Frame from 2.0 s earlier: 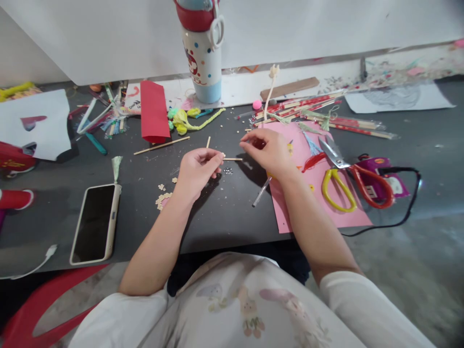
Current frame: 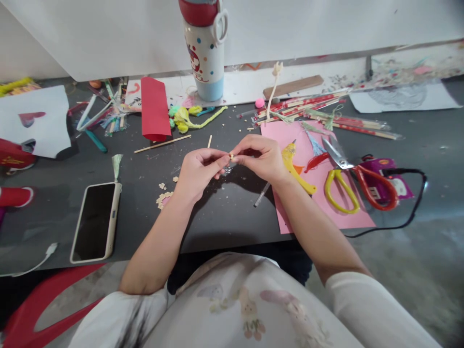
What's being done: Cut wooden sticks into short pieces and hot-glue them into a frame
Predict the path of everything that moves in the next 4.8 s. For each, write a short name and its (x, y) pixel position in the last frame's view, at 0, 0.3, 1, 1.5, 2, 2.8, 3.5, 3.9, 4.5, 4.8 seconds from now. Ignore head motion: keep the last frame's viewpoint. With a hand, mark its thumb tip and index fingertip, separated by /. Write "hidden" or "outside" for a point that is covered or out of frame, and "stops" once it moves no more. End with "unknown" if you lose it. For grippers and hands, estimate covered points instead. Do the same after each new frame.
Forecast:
yellow hot glue gun: (289, 159) (289, 159) (289, 159) (287, 164) (286, 168) (299, 138) (278, 149) (274, 153) stops
small cluster of glued wooden bits: (231, 157) (232, 157) (229, 156) (227, 153) (228, 154) (227, 152) (223, 148) stops
left hand: (234, 157)/(230, 157) (234, 158)/(230, 158) (234, 157)/(230, 158) (231, 154)/(228, 155) (232, 155)/(229, 156) (230, 153)/(229, 155) (226, 149)/(223, 151) stops
right hand: (230, 161)/(231, 156) (231, 162)/(232, 158) (230, 160)/(228, 154) (261, 155)/(266, 163) (284, 179)/(300, 168) (298, 147)/(288, 149) (281, 161)/(263, 167) (277, 165)/(263, 175) stops

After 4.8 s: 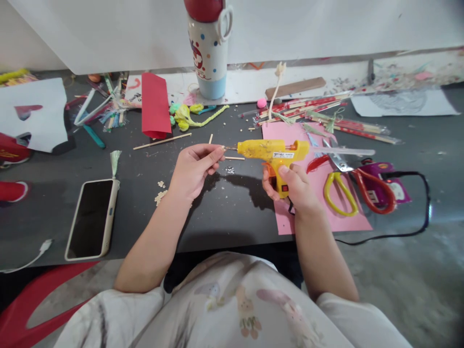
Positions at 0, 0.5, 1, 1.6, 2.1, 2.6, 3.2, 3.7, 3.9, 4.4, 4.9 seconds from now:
yellow hot glue gun: (276, 155) (276, 155) (280, 155) (275, 164) (262, 175) stops
tiny cut wooden piece: hidden hidden hidden hidden hidden (233, 133) (229, 146) stops
right hand: (277, 166)/(266, 179) (278, 167)/(264, 179) (283, 166)/(266, 173) (278, 178)/(290, 169) (246, 129)/(245, 130) (237, 132)/(235, 133) (228, 148)/(230, 149) (229, 149)/(229, 150) (230, 149)/(229, 150) (232, 149)/(228, 152) (235, 147)/(233, 148)

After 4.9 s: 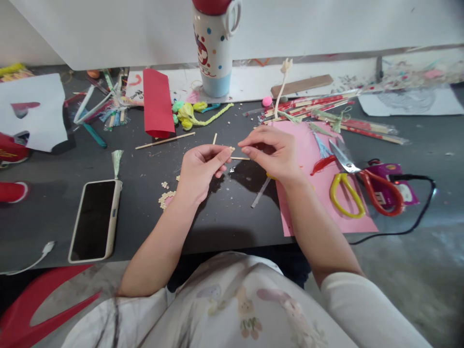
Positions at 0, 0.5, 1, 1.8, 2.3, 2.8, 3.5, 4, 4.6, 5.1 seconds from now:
small cluster of glued wooden bits: (232, 149) (231, 147) (234, 157) (242, 162) (242, 161) (242, 160) (242, 159) (239, 154) stops
left hand: (236, 150)/(230, 152) (233, 148)/(230, 149) (228, 167)/(238, 159) (231, 172)/(245, 167) (235, 167)/(241, 162) (236, 165)/(238, 160) (237, 165)/(234, 148) (239, 160)/(229, 138) (242, 159)/(228, 141) (238, 159)/(227, 145)
right hand: (243, 148)/(240, 149) (250, 143)/(252, 154) (244, 158)/(244, 154) (248, 165)/(248, 163) (248, 164)/(247, 162) (247, 165)/(248, 161) (246, 165)/(248, 161) (244, 159)/(245, 155) (242, 155)/(241, 154) (240, 158)/(241, 155)

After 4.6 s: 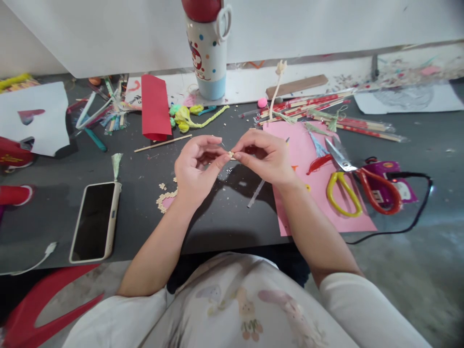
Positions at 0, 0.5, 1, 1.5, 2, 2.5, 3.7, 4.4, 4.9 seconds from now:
left hand: (233, 159)/(220, 143) (231, 159)/(219, 146) (232, 160)/(222, 150) (230, 158)/(218, 147) (231, 160)/(216, 142) (228, 155)/(215, 150) (234, 159)/(231, 148) (227, 153)/(226, 156) (218, 151)/(216, 155)

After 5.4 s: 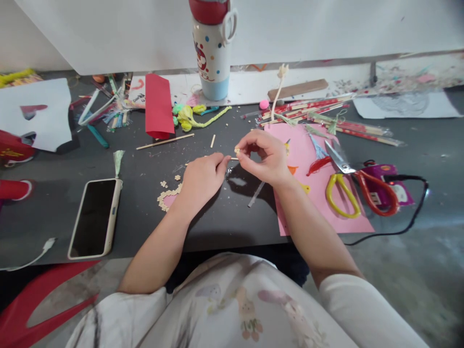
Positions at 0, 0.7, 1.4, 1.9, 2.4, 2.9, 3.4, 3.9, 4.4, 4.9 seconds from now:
small cluster of glued wooden bits: (237, 151) (237, 151) (236, 150) (234, 155) (233, 152) (233, 151) (233, 152) (231, 153) (228, 153) (228, 155)
left hand: (229, 158)/(222, 171) (228, 159)/(224, 165) (233, 153)/(231, 152) (235, 153)/(231, 157) (234, 155)/(231, 153) (229, 156)/(231, 152) (228, 157)/(232, 155) (226, 158)/(232, 157) (222, 158)/(228, 156) (224, 159)/(225, 157)
right hand: (238, 155)/(238, 152) (238, 156)/(238, 152) (237, 155)/(236, 151) (235, 159)/(234, 157) (233, 158)/(232, 153) (235, 156)/(235, 153) (236, 154)/(237, 156) (240, 152)/(241, 153) (251, 139)/(254, 151) (236, 151)/(241, 156)

